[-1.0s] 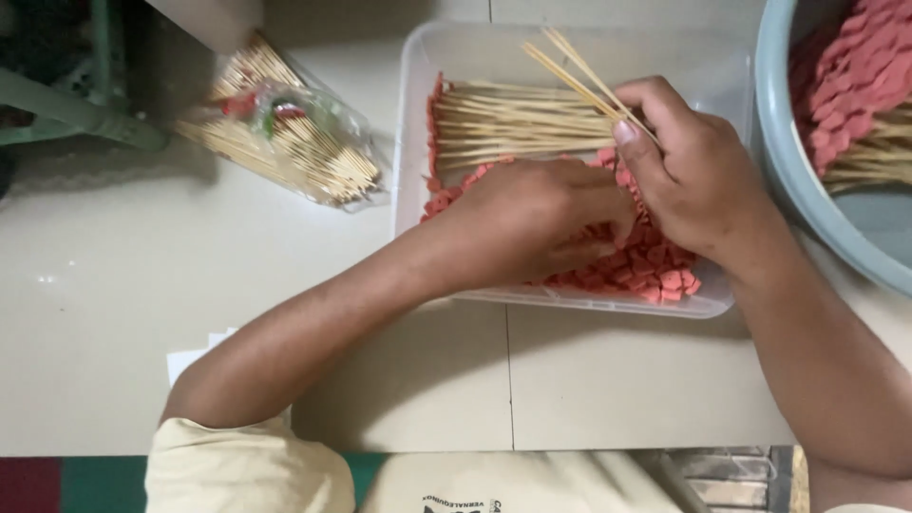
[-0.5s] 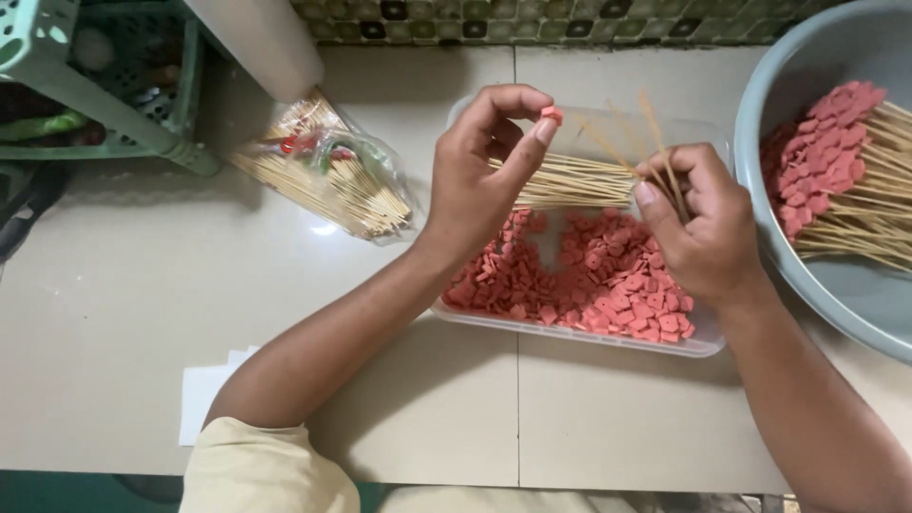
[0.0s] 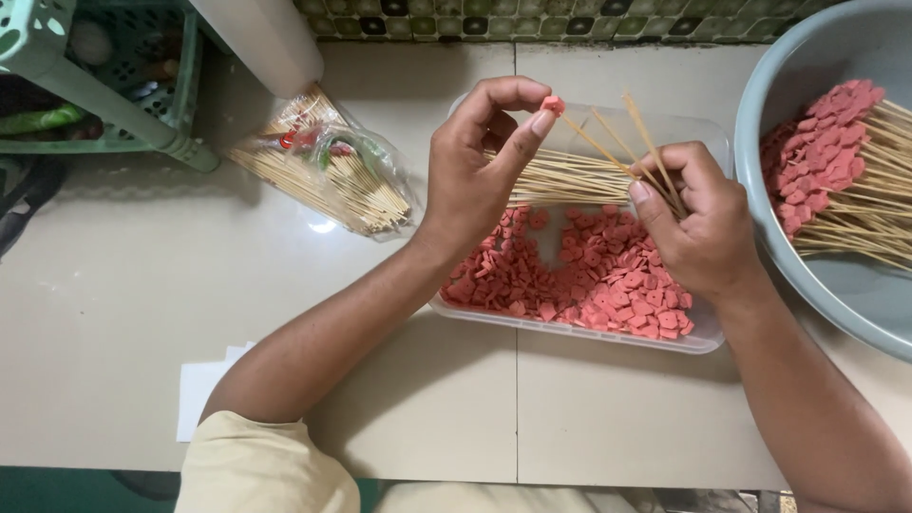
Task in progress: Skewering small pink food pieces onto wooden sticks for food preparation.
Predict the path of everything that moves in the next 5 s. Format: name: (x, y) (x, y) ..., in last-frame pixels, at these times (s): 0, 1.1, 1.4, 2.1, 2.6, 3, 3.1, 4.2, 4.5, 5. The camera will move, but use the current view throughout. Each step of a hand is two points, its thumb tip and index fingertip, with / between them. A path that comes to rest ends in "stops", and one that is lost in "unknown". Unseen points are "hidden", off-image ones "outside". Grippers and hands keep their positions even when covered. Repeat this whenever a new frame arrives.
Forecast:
small bunch of wooden skewers: (644, 162) (643, 161) (640, 159) (639, 161) (638, 158) (608, 171) (601, 171) (555, 144) stops
small pink food piece: (553, 105) (566, 117) (565, 123) (557, 126) (551, 122) (521, 158) (512, 158) hidden hidden hidden
left hand: (549, 114)/(549, 103) (546, 124)/(547, 106) (550, 124)/(558, 113) (548, 119)/(554, 123) (587, 244)/(569, 268) (607, 318)/(599, 310) (606, 315)/(595, 311) (599, 313)/(589, 312) (598, 317)/(584, 314) (596, 315)/(583, 318)
right hand: (635, 189)/(643, 174) (634, 187)/(641, 173) (632, 188)/(638, 172) (634, 186)/(635, 174) (636, 180)/(630, 174) (623, 195)/(603, 184) (613, 196)/(589, 186) (561, 153)/(541, 147) stops

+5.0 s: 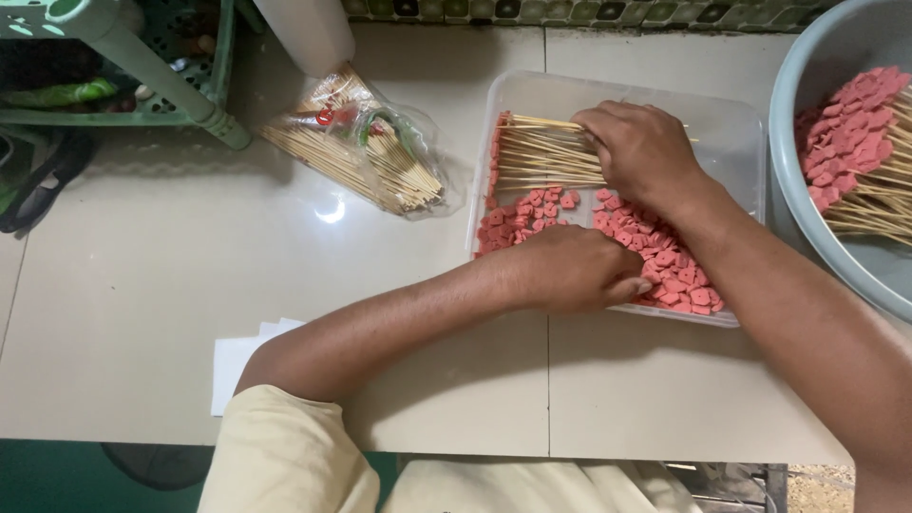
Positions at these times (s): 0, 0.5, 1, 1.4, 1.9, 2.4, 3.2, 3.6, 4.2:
small bunch of wooden skewers: (587, 128) (588, 125) (600, 122) (633, 171) (630, 172) (625, 169) (626, 170) (633, 164) (640, 155)
left hand: (638, 287)/(619, 293) (648, 286)/(611, 294) (649, 287)/(604, 293) (646, 284)/(629, 289) (646, 282)/(629, 280) (640, 256)/(609, 255) (595, 219)/(616, 231) (604, 212)/(638, 204) (614, 209)/(628, 218)
right hand: (590, 136)/(578, 129) (596, 134)/(580, 129) (606, 135)/(585, 127) (652, 185)/(642, 197) (659, 192)/(632, 187) (665, 194)/(644, 177) (667, 194)/(656, 185) (671, 189)/(659, 181) (669, 178)/(651, 162)

